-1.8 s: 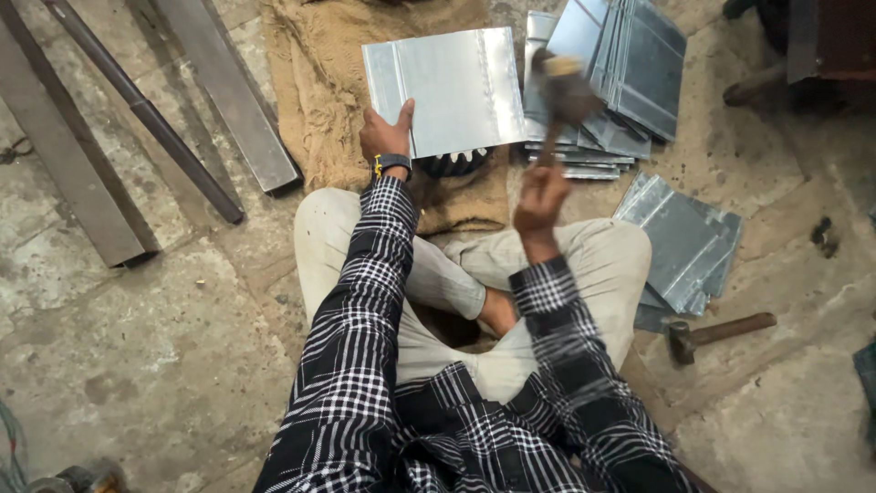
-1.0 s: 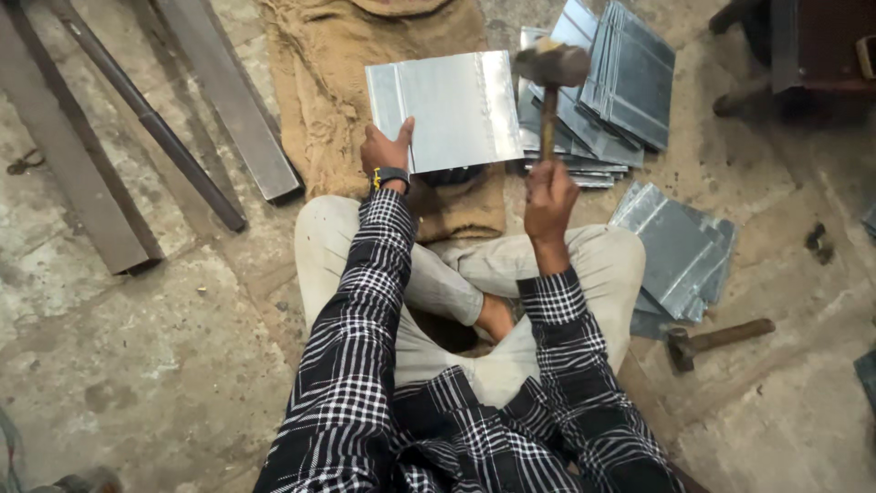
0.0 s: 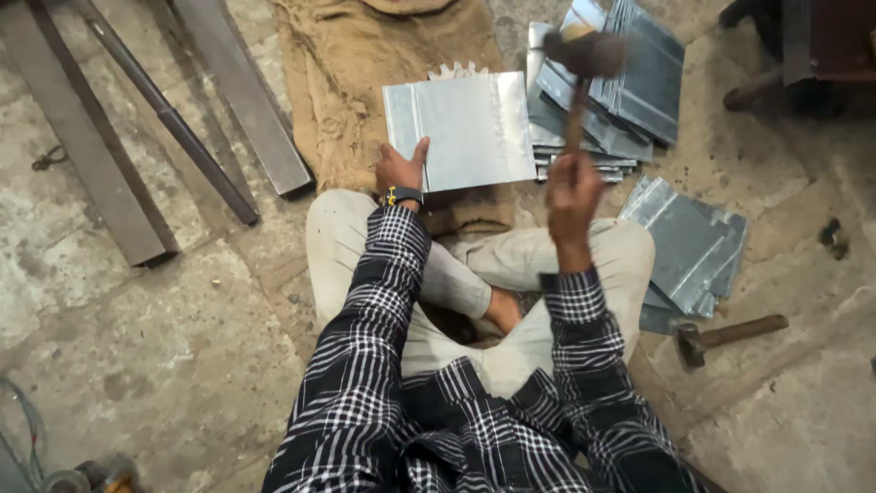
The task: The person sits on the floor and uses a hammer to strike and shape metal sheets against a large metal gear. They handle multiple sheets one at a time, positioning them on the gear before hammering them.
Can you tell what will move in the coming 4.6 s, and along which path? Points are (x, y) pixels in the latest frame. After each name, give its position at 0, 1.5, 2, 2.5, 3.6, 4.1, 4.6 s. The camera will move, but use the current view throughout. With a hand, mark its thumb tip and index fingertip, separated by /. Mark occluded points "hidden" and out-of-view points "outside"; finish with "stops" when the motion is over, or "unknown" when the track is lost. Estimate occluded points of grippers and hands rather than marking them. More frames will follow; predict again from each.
wooden-handled hammer: (580, 85) (524, 123) (535, 101) (518, 108) (556, 114) (619, 133) (573, 130)
galvanized metal sheet: (460, 131) (457, 138) (459, 144) (454, 152) (453, 136) (461, 123) (453, 133)
left hand: (429, 135)/(392, 151) (431, 141)/(393, 156) (431, 146)/(393, 162) (433, 156)/(395, 169) (419, 139)/(386, 152) (520, 199)/(518, 181) (485, 142)/(433, 111)
right hand: (554, 158)/(545, 174) (527, 159)/(528, 172) (533, 147)/(532, 160) (528, 132)/(532, 148) (550, 156)/(548, 169) (601, 171)/(586, 191) (562, 170)/(553, 189)

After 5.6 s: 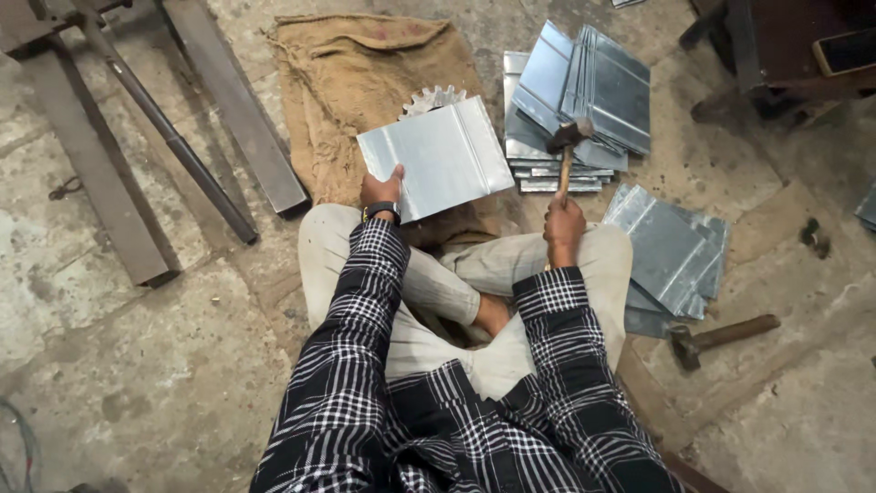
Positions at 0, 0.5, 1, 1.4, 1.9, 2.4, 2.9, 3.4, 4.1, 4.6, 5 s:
wooden-handled hammer: (567, 156) (572, 157) (572, 160) (539, 157) (500, 156) (535, 128) (632, 64) (620, 42) (612, 50) (552, 87) (504, 137)
galvanized metal sheet: (437, 160) (423, 113) (445, 143) (438, 143) (420, 165) (417, 167) (422, 170) (424, 173) (424, 167) stops
left hand: (406, 159)/(377, 171) (410, 122)/(393, 108) (374, 150)/(342, 124) (413, 154)/(392, 133) (384, 161)/(366, 130) (388, 166)/(358, 160) stops
right hand: (552, 181)/(541, 201) (561, 180)/(549, 199) (553, 184)/(548, 201) (522, 186)/(526, 205) (500, 191)/(504, 206) (537, 167)/(528, 182) (572, 106)/(566, 109) (567, 122)/(557, 137) (568, 129)/(559, 146) (546, 140)/(541, 165) (527, 155)/(529, 166)

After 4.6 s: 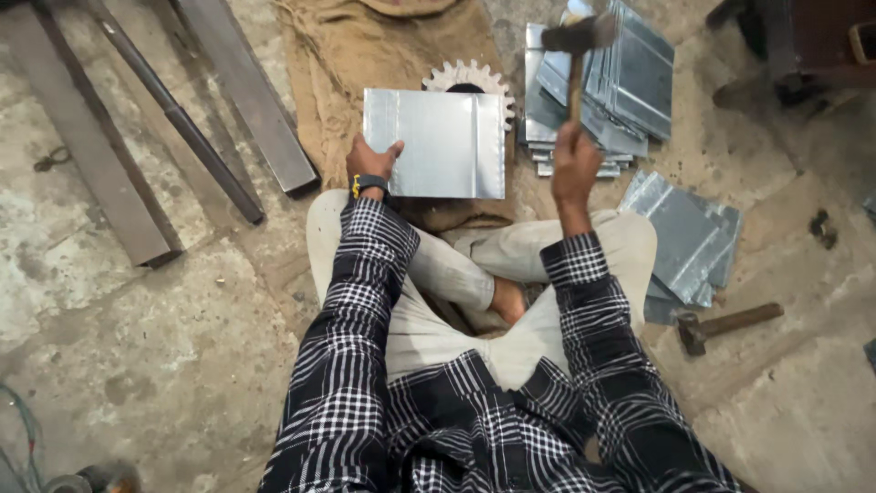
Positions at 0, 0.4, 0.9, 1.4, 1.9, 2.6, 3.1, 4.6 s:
wooden-handled hammer: (576, 66) (522, 117) (554, 95) (579, 77) (568, 78) (535, 95) (553, 87) (558, 90)
galvanized metal sheet: (434, 144) (435, 144) (434, 136) (433, 137) (433, 132) (433, 130) (431, 121) (425, 109)
left hand: (403, 143)/(366, 139) (403, 142)/(371, 138) (403, 139)/(368, 140) (402, 141)/(371, 141) (402, 136)/(367, 139) (401, 136)/(370, 139) (399, 126)/(366, 130) (397, 115)/(362, 118)
right hand: (567, 122)/(558, 148) (546, 138)/(546, 149) (555, 143)/(548, 156) (545, 149)/(536, 155) (547, 155)/(528, 160) (537, 159)/(525, 169) (541, 159)/(529, 167) (552, 167)/(534, 177)

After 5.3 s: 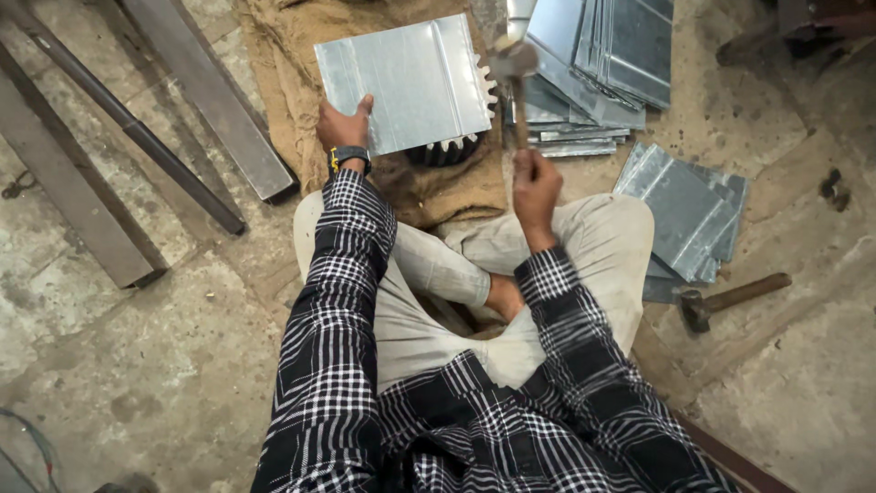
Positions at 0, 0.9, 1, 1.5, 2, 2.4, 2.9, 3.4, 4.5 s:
wooden-handled hammer: (516, 88) (552, 74) (533, 83) (558, 89) (541, 93) (544, 88) (529, 93) (534, 88) (503, 119)
galvanized metal sheet: (402, 85) (395, 77) (399, 77) (396, 74) (393, 71) (391, 70) (391, 75) (392, 76) (401, 83)
left hand: (372, 93)/(329, 101) (366, 86)/(332, 92) (368, 83)/(334, 88) (366, 83)/(331, 92) (363, 81)/(324, 91) (361, 79)/(319, 80) (360, 85)/(322, 95) (364, 87)/(325, 98) (371, 91)/(333, 100)
right hand: (530, 152)/(525, 163) (531, 155)/(522, 164) (529, 156)/(521, 167) (541, 157)/(528, 166) (533, 159)/(531, 172) (543, 163)/(530, 177) (534, 166)/(524, 176) (534, 162)/(523, 174) (523, 169)/(520, 175)

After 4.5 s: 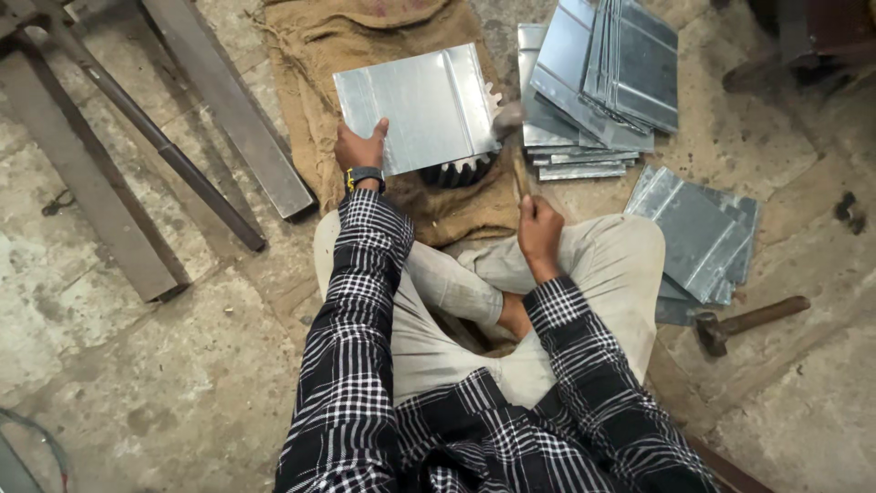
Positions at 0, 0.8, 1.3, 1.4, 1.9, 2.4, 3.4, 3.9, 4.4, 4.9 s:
wooden-handled hammer: (515, 142) (517, 119) (541, 108) (523, 105) (512, 121) (511, 122) (513, 122) (516, 121) (522, 107) (519, 117)
galvanized metal sheet: (416, 110) (415, 112) (418, 117) (419, 116) (420, 126) (420, 127) (427, 137) (426, 138) (428, 144) (427, 149)
left hand: (388, 117)/(351, 125) (386, 121)/(348, 130) (389, 125)/(352, 134) (389, 124)/(352, 132) (390, 133)/(356, 141) (389, 132)/(352, 138) (395, 142)/(361, 146) (396, 142)/(358, 144) (396, 147)/(360, 152) (396, 151)/(360, 152)
right hand: (534, 190)/(532, 196) (528, 185)/(528, 191) (539, 179)/(536, 190) (535, 180)/(534, 188) (529, 178)/(527, 187) (526, 176)/(529, 178) stops

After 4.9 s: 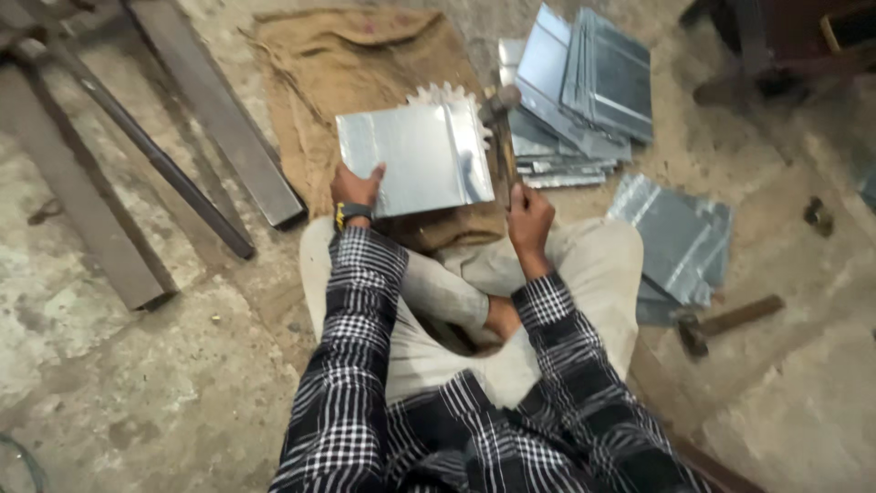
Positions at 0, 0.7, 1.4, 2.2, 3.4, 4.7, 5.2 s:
wooden-handled hammer: (502, 127) (507, 101) (505, 120) (499, 140) (515, 97) (492, 149) (508, 135)
galvanized metal sheet: (415, 159) (415, 167) (414, 162) (418, 164) (418, 170) (423, 163) (440, 167)
left hand: (385, 161)/(349, 162) (384, 169)/(347, 174) (384, 165)/(347, 165) (388, 164)/(352, 163) (387, 171)/(355, 170) (402, 164)/(364, 166) (418, 168)/(379, 166)
right hand: (511, 177)/(508, 185) (517, 174)/(513, 182) (515, 178)/(512, 186) (509, 182)/(509, 184) (518, 165)/(516, 167) (483, 199)/(476, 213) (523, 184)/(515, 211)

